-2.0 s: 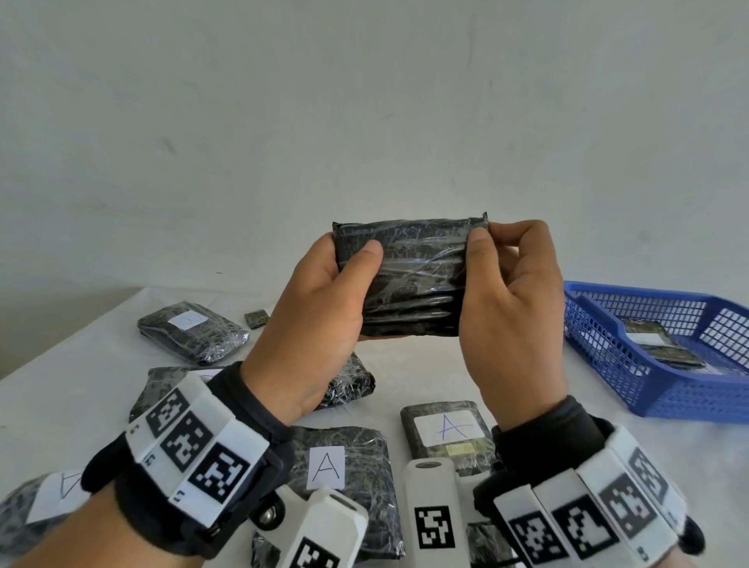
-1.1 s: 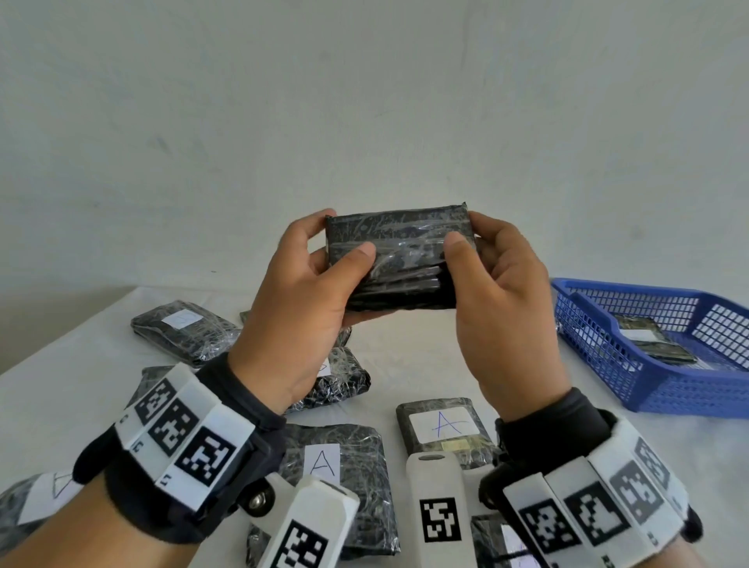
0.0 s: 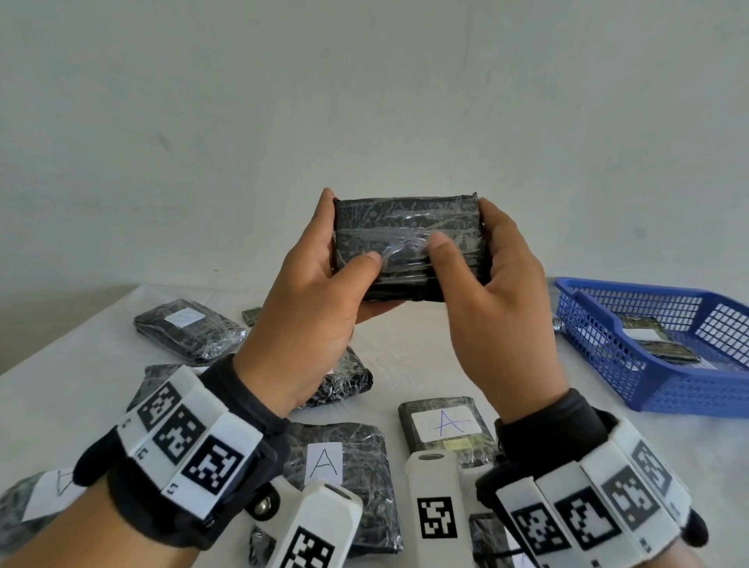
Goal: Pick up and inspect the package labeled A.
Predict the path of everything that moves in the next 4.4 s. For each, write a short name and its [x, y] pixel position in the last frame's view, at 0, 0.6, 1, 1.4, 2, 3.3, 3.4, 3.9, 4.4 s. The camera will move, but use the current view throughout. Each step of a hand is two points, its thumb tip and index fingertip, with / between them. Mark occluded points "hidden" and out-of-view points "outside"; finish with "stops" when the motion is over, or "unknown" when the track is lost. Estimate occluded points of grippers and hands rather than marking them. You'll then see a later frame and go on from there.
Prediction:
flat black wrapped package with small A label: [410, 247] [399, 240] [402, 241] [422, 269] [412, 253] [406, 262] [400, 257] [410, 260] [401, 264]
left hand: [372, 249]/[335, 184] [372, 245]/[383, 213] [382, 251]/[386, 213] [390, 239]/[388, 257] [405, 229]/[425, 250] [371, 227]/[366, 278] [361, 222]/[373, 262] [395, 229]/[378, 293] [396, 224]/[379, 294]
right hand: [439, 230]/[463, 202] [449, 237]/[470, 195] [413, 244]/[462, 192] [432, 238]/[430, 255] [427, 236]/[435, 251] [371, 278]/[418, 235] [412, 243]/[418, 227] [426, 242]/[417, 272] [441, 237]/[409, 269]

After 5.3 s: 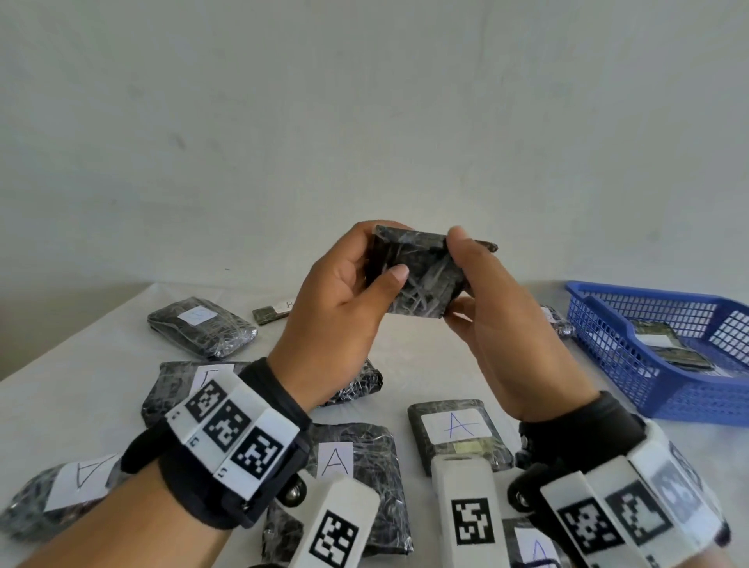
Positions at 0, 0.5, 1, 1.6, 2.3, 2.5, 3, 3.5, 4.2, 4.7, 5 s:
flat black wrapped package with small A label: [424, 269] [419, 271] [414, 274] [373, 269] [428, 253] [493, 274] [608, 281] [499, 300] [486, 308] [488, 307] [494, 303]
left hand: [399, 271]/[412, 248] [395, 254]/[411, 260] [376, 245]/[406, 255] [345, 256]/[360, 243] [415, 297]/[366, 187] [454, 354]/[408, 214] [499, 336]/[481, 259] [446, 340]/[431, 296] [449, 344]/[427, 319] [462, 338]/[434, 325] [459, 328]/[438, 311]
right hand: [451, 226]/[411, 250] [433, 251]/[441, 266] [456, 258]/[432, 256] [387, 331]/[393, 291] [476, 280]/[472, 252] [517, 301]/[523, 242] [529, 294]/[544, 275] [541, 336]/[543, 346] [529, 327]/[521, 311] [526, 328]/[517, 302] [515, 332]/[512, 303]

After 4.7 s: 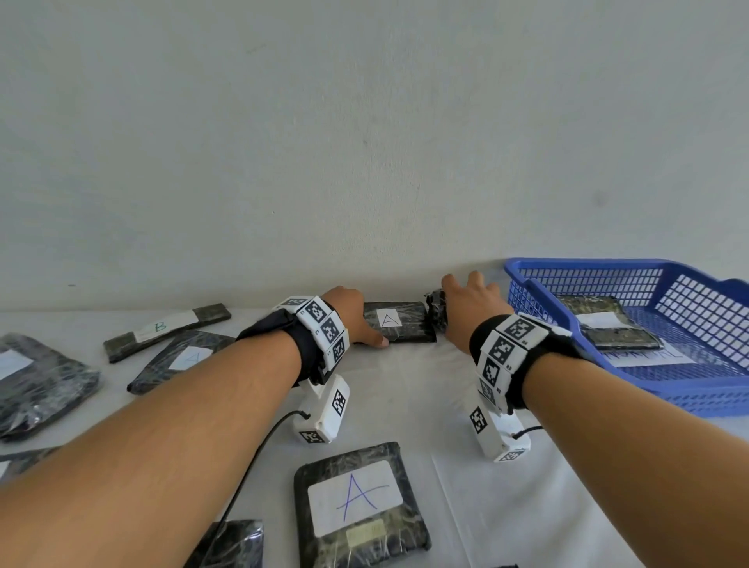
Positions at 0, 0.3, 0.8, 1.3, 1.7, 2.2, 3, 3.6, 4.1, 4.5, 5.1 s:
flat black wrapped package with small A label: [396, 322] [389, 331] [281, 469] stops
black wrapped package with large blue A label and yellowish sticker: [359, 506] [359, 506] [359, 506] [343, 439] [283, 350] [220, 351] [234, 340] [243, 335] [239, 335] [251, 313] [248, 288]
left hand: [388, 342]/[356, 328] [378, 336]/[351, 316] [330, 437]/[322, 391] [338, 429]/[299, 436] [217, 283]/[281, 311] [118, 243]/[237, 273] [75, 221]/[238, 248] [132, 243]/[246, 268] [188, 270]/[250, 281] [172, 272]/[238, 271] [195, 289]/[234, 219]
right hand: [461, 323]/[451, 290] [446, 331]/[444, 294] [357, 557]/[384, 430] [376, 459]/[383, 414] [348, 278]/[327, 306] [248, 256]/[263, 284] [326, 225]/[298, 298] [292, 233]/[283, 281] [242, 291]/[314, 243] [332, 248]/[310, 256] [259, 266]/[375, 149]

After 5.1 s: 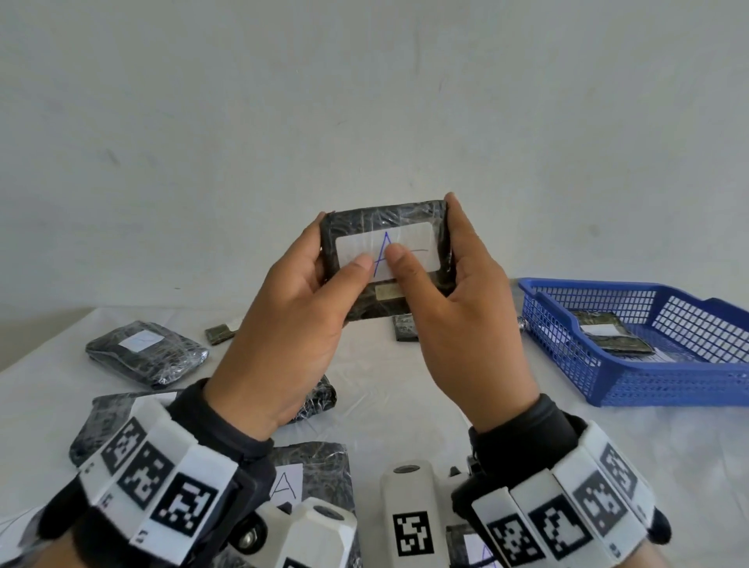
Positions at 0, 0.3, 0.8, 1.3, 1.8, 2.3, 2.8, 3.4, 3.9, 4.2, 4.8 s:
black wrapped package with large blue A label and yellowish sticker: [386, 258] [380, 255] [375, 247] [375, 248] [378, 244] [376, 252] [382, 252] [388, 260] [381, 254] [385, 280] [385, 287]
left hand: [366, 255]/[383, 224] [362, 261]/[377, 217] [363, 251]/[315, 181] [347, 251]/[340, 187] [359, 260]/[366, 212] [340, 265]/[372, 254] [357, 227]/[377, 249] [365, 235]/[390, 273] [340, 225]/[386, 253] [349, 237]/[381, 258] [361, 239]/[379, 265]
right hand: [392, 247]/[443, 192] [381, 255]/[433, 191] [423, 253]/[437, 191] [401, 257]/[438, 190] [391, 279]/[436, 189] [407, 257]/[423, 193] [406, 243]/[385, 250] [396, 233]/[377, 262] [436, 225]/[392, 260] [412, 231]/[396, 264] [385, 247]/[395, 269]

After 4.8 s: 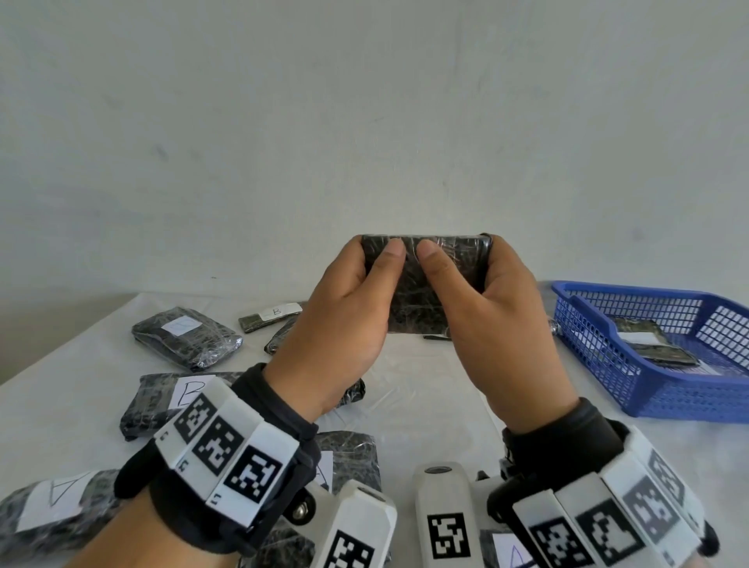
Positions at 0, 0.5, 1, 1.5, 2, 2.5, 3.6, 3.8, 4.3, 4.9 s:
black wrapped package with large blue A label and yellowish sticker: [423, 282] [417, 264] [419, 263] [420, 252] [414, 242] [427, 255] [430, 257] [428, 258] [416, 266] [413, 268]
left hand: [403, 233]/[416, 260] [377, 233]/[408, 253] [401, 252]/[424, 251] [403, 254]/[423, 228] [377, 231]/[367, 191] [406, 258]/[419, 244] [423, 234]/[429, 260] [403, 233]/[423, 258] [426, 240]/[416, 277] [400, 235]/[419, 266]
right hand: [426, 242]/[433, 265] [467, 231]/[464, 234] [449, 237]/[463, 222] [432, 244]/[445, 216] [449, 249]/[470, 190] [443, 257]/[473, 201] [447, 243]/[419, 251] [452, 243]/[424, 249] [401, 286]/[406, 258] [434, 253]/[409, 273]

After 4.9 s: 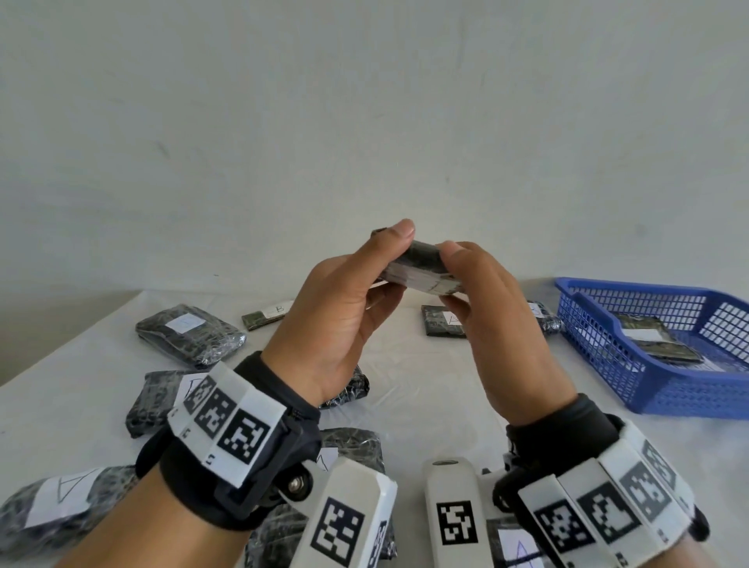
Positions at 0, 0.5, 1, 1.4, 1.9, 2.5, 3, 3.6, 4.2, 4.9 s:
black wrapped package with large blue A label and yellowish sticker: [419, 265] [421, 255] [416, 275] [418, 261] [418, 270] [424, 272] [429, 262] [415, 267] [428, 297] [513, 354]
left hand: [406, 232]/[425, 262] [382, 213]/[406, 236] [430, 241]/[400, 247] [400, 232]/[409, 260] [394, 222]/[416, 261] [413, 227]/[403, 263] [418, 230]/[414, 274] [367, 229]/[405, 268] [402, 281]/[400, 285] [479, 355]/[484, 362]
right hand: [441, 250]/[415, 270] [473, 236]/[415, 249] [403, 293]/[398, 264] [442, 236]/[416, 257] [462, 223]/[421, 276] [415, 286]/[416, 250] [443, 237]/[424, 252] [445, 253]/[433, 264] [421, 348]/[439, 259] [483, 365]/[523, 380]

